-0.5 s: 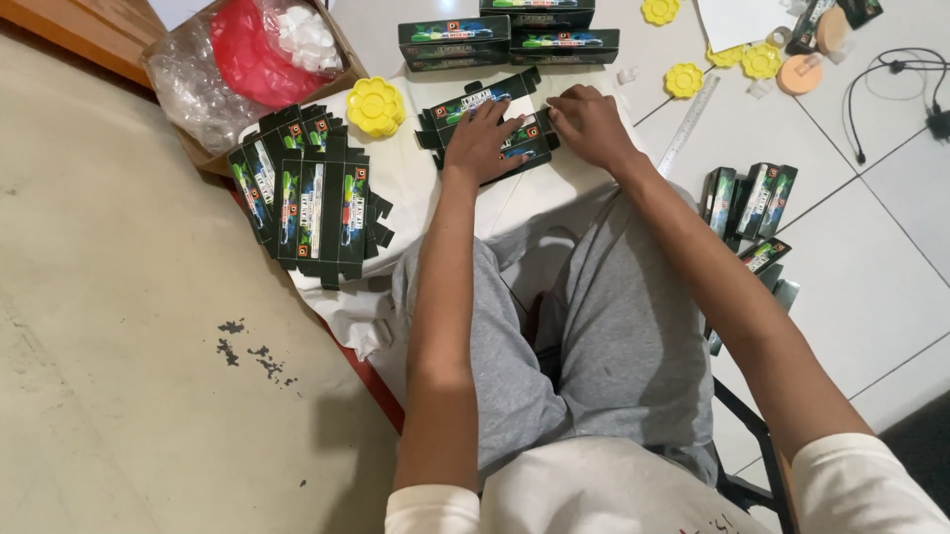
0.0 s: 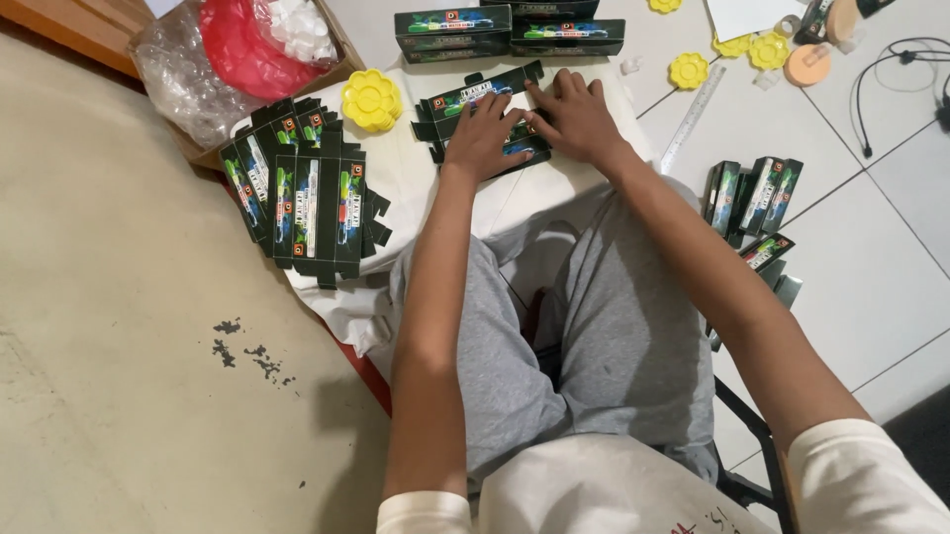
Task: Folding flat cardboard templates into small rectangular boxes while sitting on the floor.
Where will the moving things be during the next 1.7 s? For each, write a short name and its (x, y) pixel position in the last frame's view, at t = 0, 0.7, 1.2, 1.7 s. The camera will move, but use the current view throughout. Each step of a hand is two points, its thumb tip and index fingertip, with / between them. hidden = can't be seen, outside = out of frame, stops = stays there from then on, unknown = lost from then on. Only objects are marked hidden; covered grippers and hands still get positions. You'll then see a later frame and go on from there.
right hand: (526, 111)/(530, 81) (532, 117)/(534, 100) (535, 119)/(537, 108) (533, 116)/(533, 89)

